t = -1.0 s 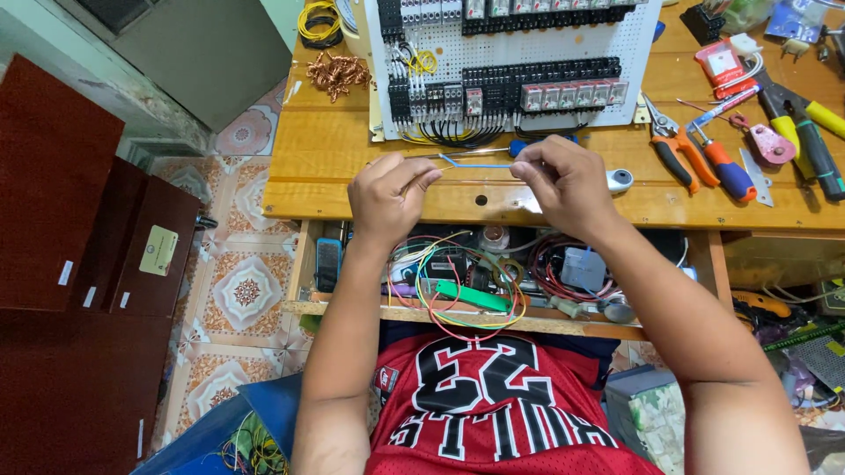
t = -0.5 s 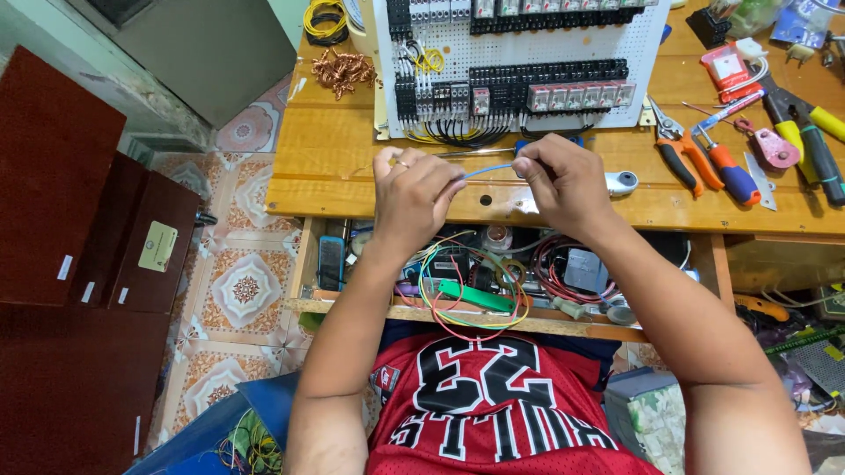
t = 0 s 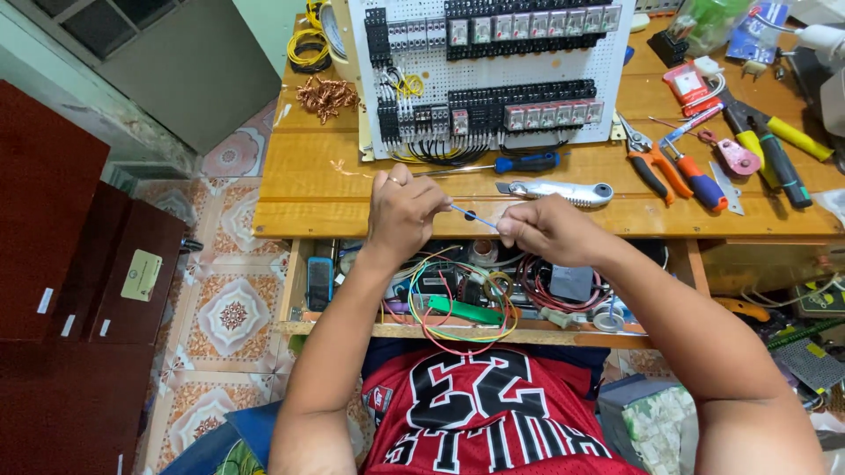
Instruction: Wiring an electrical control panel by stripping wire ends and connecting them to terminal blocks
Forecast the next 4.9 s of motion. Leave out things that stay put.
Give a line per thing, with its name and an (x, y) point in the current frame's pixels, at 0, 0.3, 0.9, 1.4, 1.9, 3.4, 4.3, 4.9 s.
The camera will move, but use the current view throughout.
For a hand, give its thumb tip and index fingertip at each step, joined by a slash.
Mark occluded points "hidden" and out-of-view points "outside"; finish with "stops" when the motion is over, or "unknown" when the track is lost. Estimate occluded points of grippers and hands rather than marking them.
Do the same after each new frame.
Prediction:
thin blue wire: (483, 222) (493, 208) (498, 196) (513, 195) (559, 198) (548, 193) (574, 202) (435, 201)
silver utility knife: (561, 191) (561, 191) (532, 185) (518, 168) (419, 202) (402, 200) (393, 189) (388, 189)
left hand: (455, 199)/(444, 206) (454, 199)/(447, 206) (436, 197)/(433, 197) (434, 198)/(431, 198) (429, 198)/(428, 200) (419, 198)/(425, 206) (421, 199)/(421, 203) (419, 201)/(419, 202)
right hand: (503, 218)/(512, 240) (517, 210)/(519, 217) (544, 200)/(542, 172) (549, 187)/(536, 156) (463, 218)/(455, 201) (451, 214)/(442, 196) (453, 203)/(434, 191) (447, 198)/(440, 195)

